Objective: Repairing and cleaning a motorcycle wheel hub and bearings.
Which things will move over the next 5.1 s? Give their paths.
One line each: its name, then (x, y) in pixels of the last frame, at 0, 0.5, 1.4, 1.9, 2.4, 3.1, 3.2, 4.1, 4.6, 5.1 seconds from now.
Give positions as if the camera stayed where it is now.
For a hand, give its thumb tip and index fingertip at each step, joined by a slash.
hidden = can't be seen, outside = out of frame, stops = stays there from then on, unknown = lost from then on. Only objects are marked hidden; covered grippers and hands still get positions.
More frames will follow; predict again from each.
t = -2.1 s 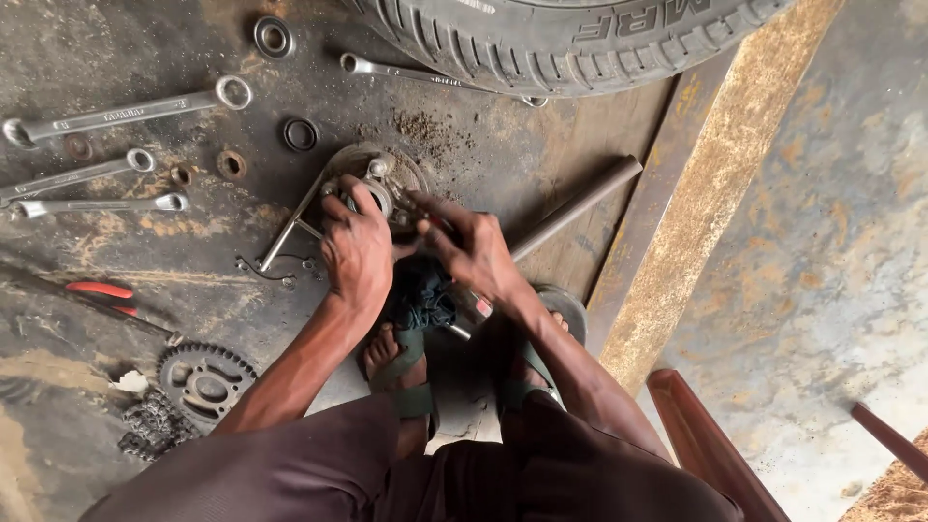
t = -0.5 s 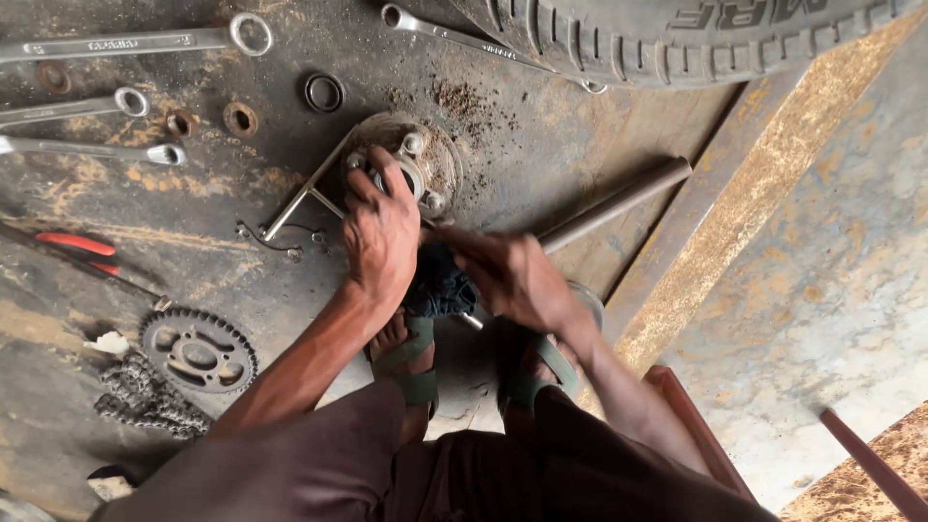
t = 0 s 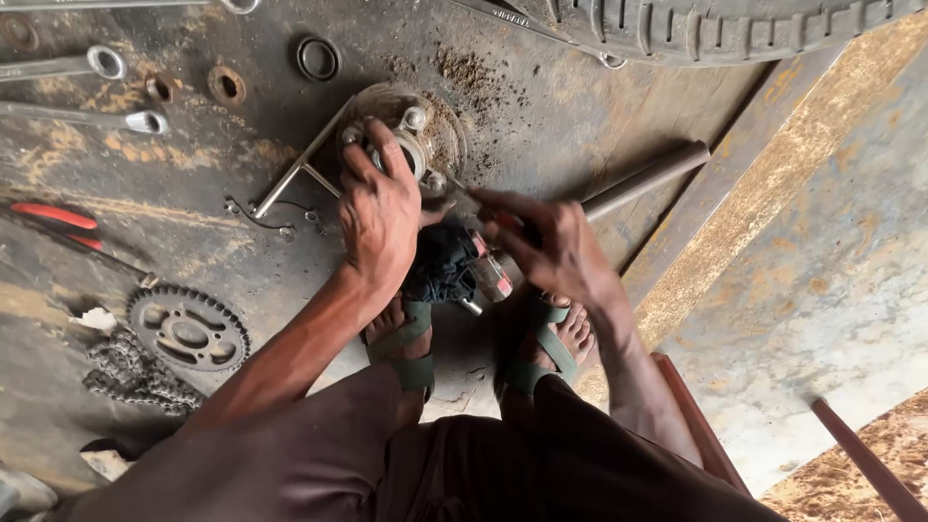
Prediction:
red-handled screwdriver: (490, 212) (494, 184) (500, 164) (487, 185) (488, 189) (470, 201) (473, 190) (461, 211) (441, 176) (453, 214)
left hand: (390, 171)/(360, 123) (441, 211)/(357, 126) (447, 214)/(360, 127) (442, 213)/(355, 126) (443, 214)/(358, 126) (415, 189)/(353, 123) (385, 170)/(353, 123) (365, 160)/(347, 124) (421, 190)/(350, 115) (382, 161)/(354, 104)
right hand: (487, 223)/(474, 187) (496, 200)/(473, 188) (496, 184)/(468, 173) (500, 187)/(469, 176) (494, 204)/(467, 179) (489, 222)/(457, 173) (482, 209)/(453, 162) (466, 230)/(449, 187) (442, 194)/(426, 164) (452, 218)/(435, 189)

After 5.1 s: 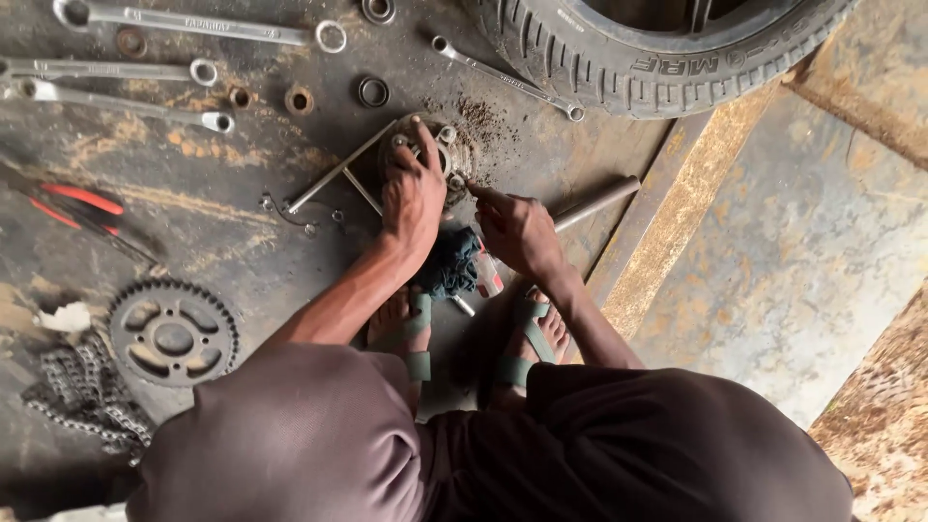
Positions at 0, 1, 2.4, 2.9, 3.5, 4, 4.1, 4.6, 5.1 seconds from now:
red-handled screwdriver: (483, 200) (490, 200) (484, 161) (482, 145) (488, 175) (487, 157) (484, 154) (473, 141) (460, 133)
left hand: (418, 165)/(412, 115) (420, 164)/(408, 122) (422, 141)/(404, 120) (424, 151)/(412, 129) (422, 152)/(410, 129) (420, 151)/(412, 133) (420, 151)/(409, 130) (421, 153)/(410, 133) (434, 171)/(413, 133)
right hand: (482, 202)/(471, 179) (489, 205)/(480, 179) (491, 182)/(483, 151) (494, 166)/(481, 136) (495, 194)/(482, 154) (493, 177)/(484, 143) (491, 172)/(478, 136) (485, 160)/(464, 128) (484, 148)/(454, 127)

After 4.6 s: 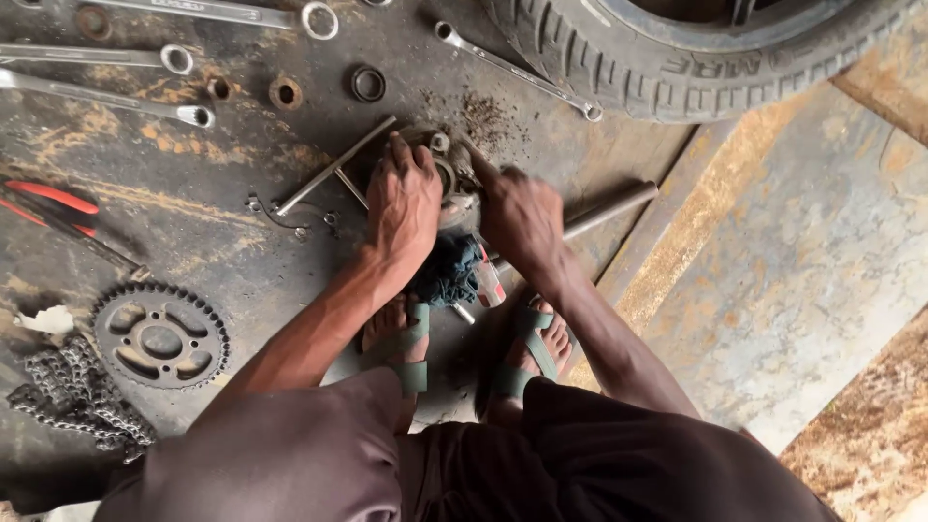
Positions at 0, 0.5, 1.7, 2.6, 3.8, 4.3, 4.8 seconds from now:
round metal wheel hub with studs: (436, 174) (437, 176) (438, 179) (433, 179) (427, 187) stops
red-handled screwdriver: (477, 162) (463, 152) (490, 180) (495, 237) (485, 192) (485, 205) (480, 192)
left hand: (420, 170)/(408, 148) (433, 187)/(411, 147) (441, 200)/(411, 146) (455, 214)/(421, 155) (429, 192)/(422, 189) stops
right hand: (489, 183)/(467, 147) (489, 168)/(456, 145) (499, 190)/(478, 164) (500, 252)/(488, 216) (499, 223)/(488, 182) (491, 226)/(484, 195) (485, 220)/(477, 180)

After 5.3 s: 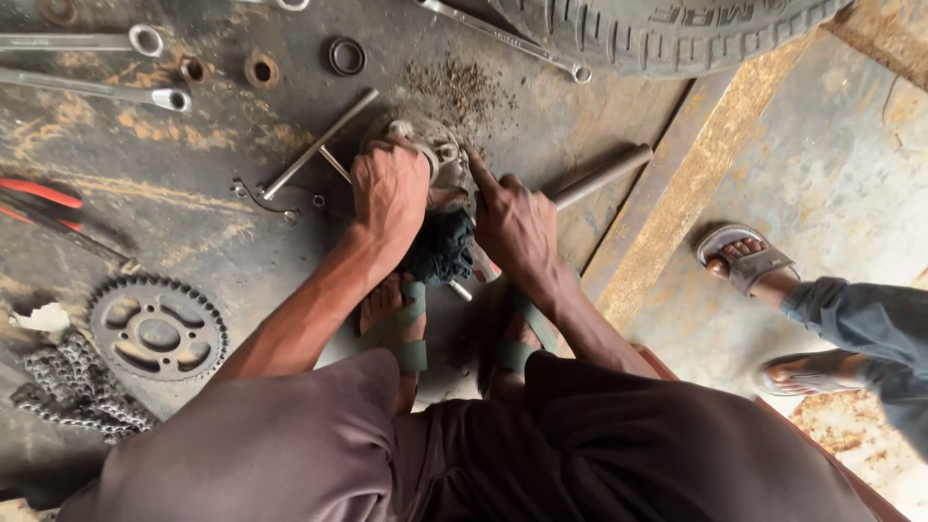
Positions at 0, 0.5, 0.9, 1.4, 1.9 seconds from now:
red-handled screwdriver: (473, 160) (467, 154) (470, 168) (470, 184) (476, 195)
left hand: (407, 162)/(397, 154) (406, 160)/(399, 162) (432, 214)/(401, 179) (439, 213)/(382, 177) (433, 210)/(381, 173)
right hand: (480, 190)/(469, 147) (487, 191)/(469, 146) (477, 199)/(467, 164) (480, 203)/(467, 169) (477, 206)/(461, 175)

